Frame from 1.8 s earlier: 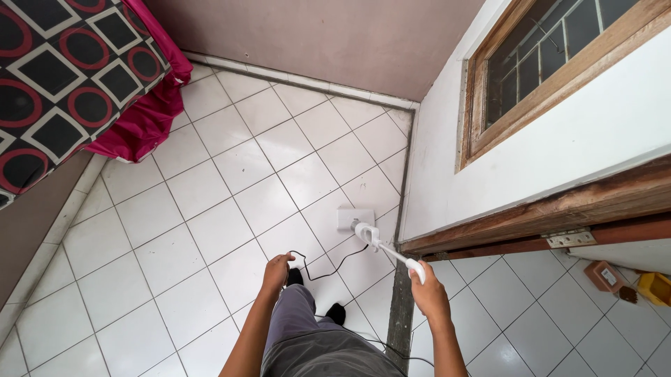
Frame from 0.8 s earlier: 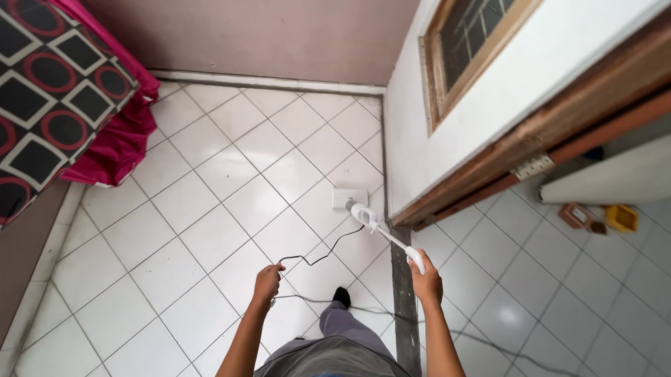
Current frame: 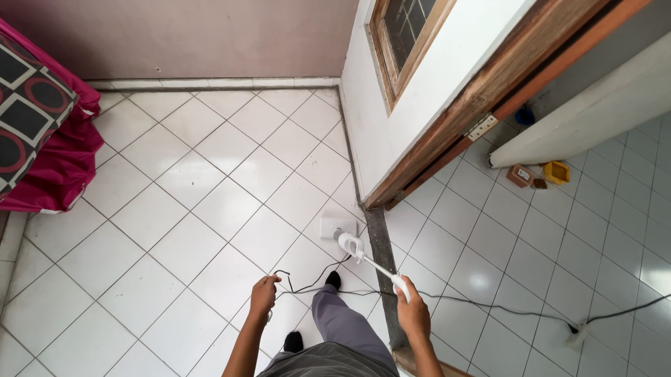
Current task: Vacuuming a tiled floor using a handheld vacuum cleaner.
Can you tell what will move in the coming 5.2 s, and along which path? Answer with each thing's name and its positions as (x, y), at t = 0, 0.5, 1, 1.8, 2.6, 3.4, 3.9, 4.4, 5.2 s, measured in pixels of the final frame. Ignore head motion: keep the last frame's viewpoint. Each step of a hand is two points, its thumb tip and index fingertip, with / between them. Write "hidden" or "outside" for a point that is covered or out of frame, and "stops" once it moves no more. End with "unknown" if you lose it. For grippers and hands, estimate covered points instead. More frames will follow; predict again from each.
white stick vacuum cleaner: (351, 245) (351, 180) (348, 131) (336, 70) (337, 46) (337, 40) (338, 36) (343, 70) (328, 30)
black power cord: (305, 288) (312, 222) (317, 166) (307, 103) (304, 76) (305, 67) (301, 65) (305, 90) (295, 57)
left hand: (274, 275)/(281, 282) (276, 218)/(283, 223) (286, 161)/(294, 165) (283, 106)/(289, 113) (275, 78)/(281, 86) (281, 63)/(287, 72) (272, 72)/(278, 80) (272, 69)/(278, 77) (269, 75)/(276, 83)
right hand: (400, 289)/(404, 277) (390, 220)/(394, 211) (383, 167)/(386, 157) (369, 104)/(374, 95) (371, 78)/(375, 69) (367, 69)/(370, 70) (371, 66)/(375, 63) (386, 88)/(389, 90) (352, 65)/(357, 59)

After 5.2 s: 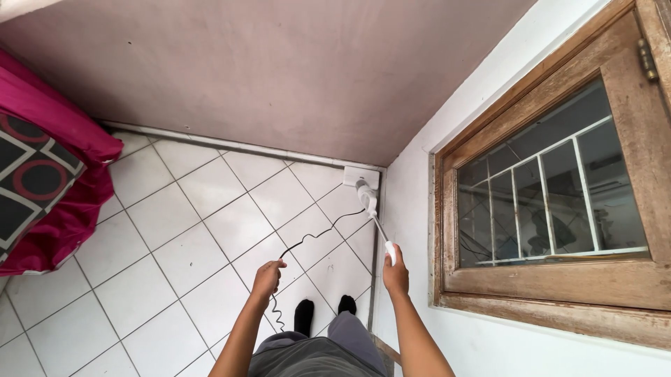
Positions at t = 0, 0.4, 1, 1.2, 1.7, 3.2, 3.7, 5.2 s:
white stick vacuum cleaner: (367, 197) (371, 237) (363, 237) (362, 213) (367, 235) (329, 199) (351, 232) (341, 178)
black power cord: (318, 236) (315, 267) (311, 272) (311, 253) (307, 275) (288, 251) (308, 281) (301, 227)
left hand: (280, 260)/(286, 268) (277, 262)/(284, 270) (278, 264)/(284, 273) (276, 265)/(282, 273) (266, 272)/(273, 279) (255, 271)/(265, 275) (257, 278)/(268, 281) (254, 224)/(264, 228)
right hand: (388, 254)/(395, 243) (415, 288)/(419, 276) (403, 278)/(408, 266) (391, 266)/(396, 257) (405, 283)/(411, 271) (375, 230)/(376, 220) (404, 251)/(405, 239) (410, 182)/(415, 176)

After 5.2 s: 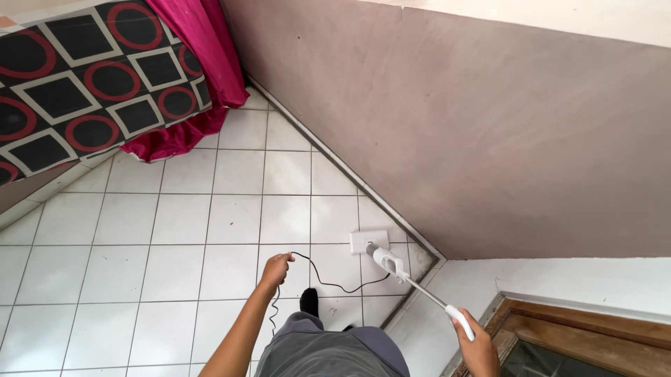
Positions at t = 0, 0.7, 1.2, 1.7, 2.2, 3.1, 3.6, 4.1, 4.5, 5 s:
white stick vacuum cleaner: (389, 263) (386, 208) (404, 215) (397, 200) (406, 200) (414, 209) (357, 174) (327, 141) (336, 149) (284, 108)
black power cord: (325, 284) (346, 259) (353, 252) (357, 247) (366, 246) (371, 258) (337, 232) (305, 193) (309, 191) (273, 162)
left hand: (288, 253)/(294, 262) (310, 252)/(315, 258) (309, 238)/(316, 245) (318, 240)/(323, 246) (321, 244)/(329, 249) (323, 254)/(331, 259) (302, 251)/(311, 252) (267, 205)/(276, 208) (261, 182)/(270, 183) (240, 191)/(251, 189)
right hand: (453, 321)/(461, 314) (441, 250)/(442, 239) (477, 246)/(478, 236) (466, 233)/(466, 223) (473, 219)/(469, 207) (488, 230)/(489, 219) (410, 192)/(410, 181) (391, 154)/(390, 140) (404, 146)/(404, 136) (340, 110)/(340, 101)

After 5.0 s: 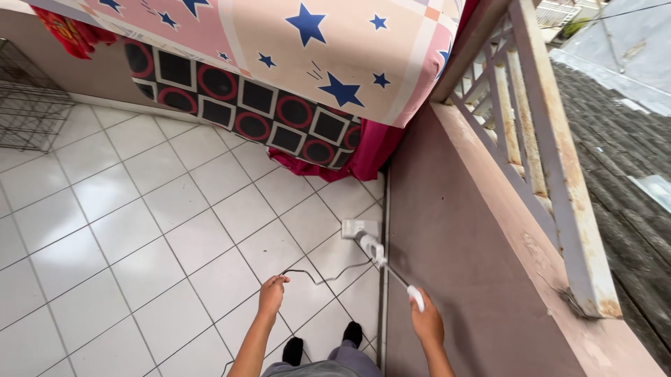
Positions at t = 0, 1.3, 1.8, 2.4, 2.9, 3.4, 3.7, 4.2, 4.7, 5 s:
white stick vacuum cleaner: (372, 249) (375, 258) (367, 203) (370, 238) (386, 276) (389, 229) (388, 198) (383, 206) (354, 211) (335, 184)
black power cord: (324, 280) (322, 295) (316, 250) (317, 275) (324, 294) (328, 262) (333, 235) (327, 251) (313, 261) (299, 241)
left hand: (281, 277)/(290, 283) (277, 274)/(285, 279) (280, 278)/(283, 281) (276, 271)/(281, 278) (292, 269)/(296, 279) (289, 256)/(290, 269) (295, 244)/(298, 254) (284, 238)/(287, 248) (277, 248)/(281, 257) (262, 258)/(269, 264)
right hand: (411, 298)/(419, 288) (414, 300)/(416, 284) (391, 234)/(394, 225) (408, 287)/(417, 277) (419, 330)/(431, 323) (422, 275)/(432, 267) (413, 240)/(421, 232) (413, 263)/(418, 241) (401, 263)/(400, 242) (371, 216)/(374, 209)

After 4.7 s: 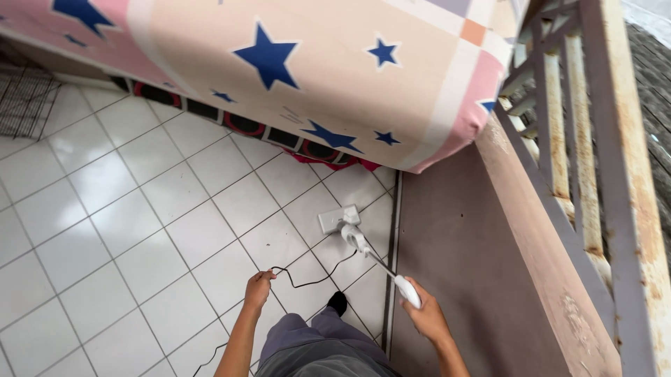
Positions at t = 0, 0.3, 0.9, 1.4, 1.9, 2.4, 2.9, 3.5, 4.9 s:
white stick vacuum cleaner: (354, 238) (334, 206) (289, 229) (256, 271) (247, 210) (243, 228) (255, 268) (241, 214) (156, 376)
black power cord: (310, 284) (295, 261) (253, 274) (221, 304) (214, 262) (219, 274) (218, 307) (208, 256) (101, 360)
left hand: (271, 269)/(276, 279) (255, 282)/(262, 287) (213, 274)/(221, 278) (183, 280)/(189, 289) (180, 295)/(188, 304) (176, 289)/(186, 296) (185, 288)/(190, 299) (162, 300)/(171, 306) (61, 313)/(69, 323)
right hand: (405, 305)/(405, 278) (373, 247)/(378, 236) (319, 275)/(328, 260) (293, 326)/(302, 310) (279, 255)/(289, 243) (268, 283)/(282, 268) (296, 335)/(303, 346) (264, 266)/(275, 272) outside

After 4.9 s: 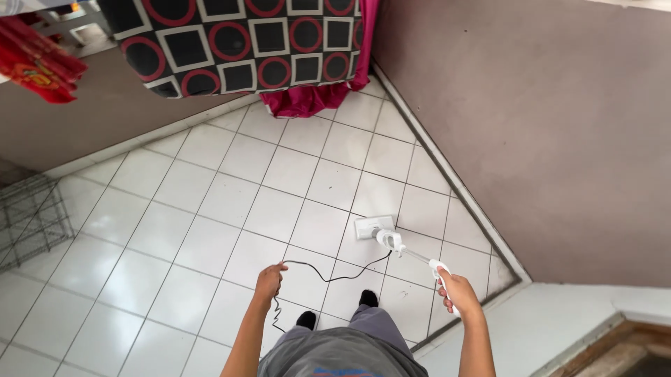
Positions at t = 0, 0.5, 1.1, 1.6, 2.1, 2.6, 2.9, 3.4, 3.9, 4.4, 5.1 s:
white stick vacuum cleaner: (390, 241) (377, 240) (366, 331) outside outside outside outside outside outside (485, 331) (452, 373)
black power cord: (329, 280) (321, 272) (303, 346) outside outside (343, 371) outside outside (352, 373) (404, 320) (377, 358)
left hand: (280, 263)/(287, 270) (277, 289)/(281, 298) (282, 314)/(283, 324) (287, 374)/outside (296, 371)/outside (283, 365)/(283, 374) (289, 364)/(288, 372) (323, 354)/(321, 363) (332, 343)/(333, 353) (347, 313)/(345, 321) (349, 331)/(346, 338)
right hand: (439, 268)/(439, 285) (396, 300)/(391, 319) outside outside outside outside outside outside outside outside outside

